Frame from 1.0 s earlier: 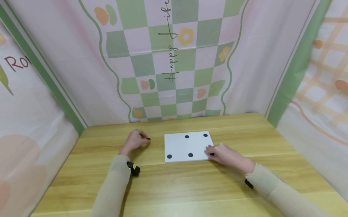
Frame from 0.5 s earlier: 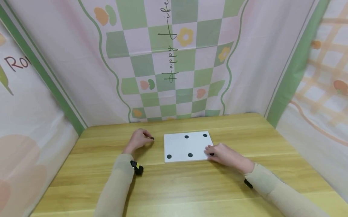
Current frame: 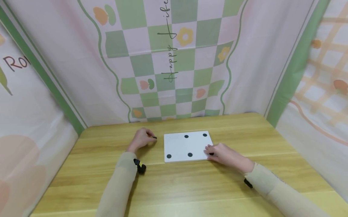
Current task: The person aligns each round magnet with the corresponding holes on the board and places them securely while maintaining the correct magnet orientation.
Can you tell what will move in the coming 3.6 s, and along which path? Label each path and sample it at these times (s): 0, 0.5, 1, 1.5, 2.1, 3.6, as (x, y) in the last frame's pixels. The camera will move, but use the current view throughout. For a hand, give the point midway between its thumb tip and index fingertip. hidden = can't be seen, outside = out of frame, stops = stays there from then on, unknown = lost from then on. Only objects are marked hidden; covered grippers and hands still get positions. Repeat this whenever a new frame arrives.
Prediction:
small round black magnet: (155, 138) (158, 138) (160, 137) (163, 137) (166, 136) hidden
left hand: (163, 138) (165, 138) (168, 138) (170, 137) (173, 137) unknown

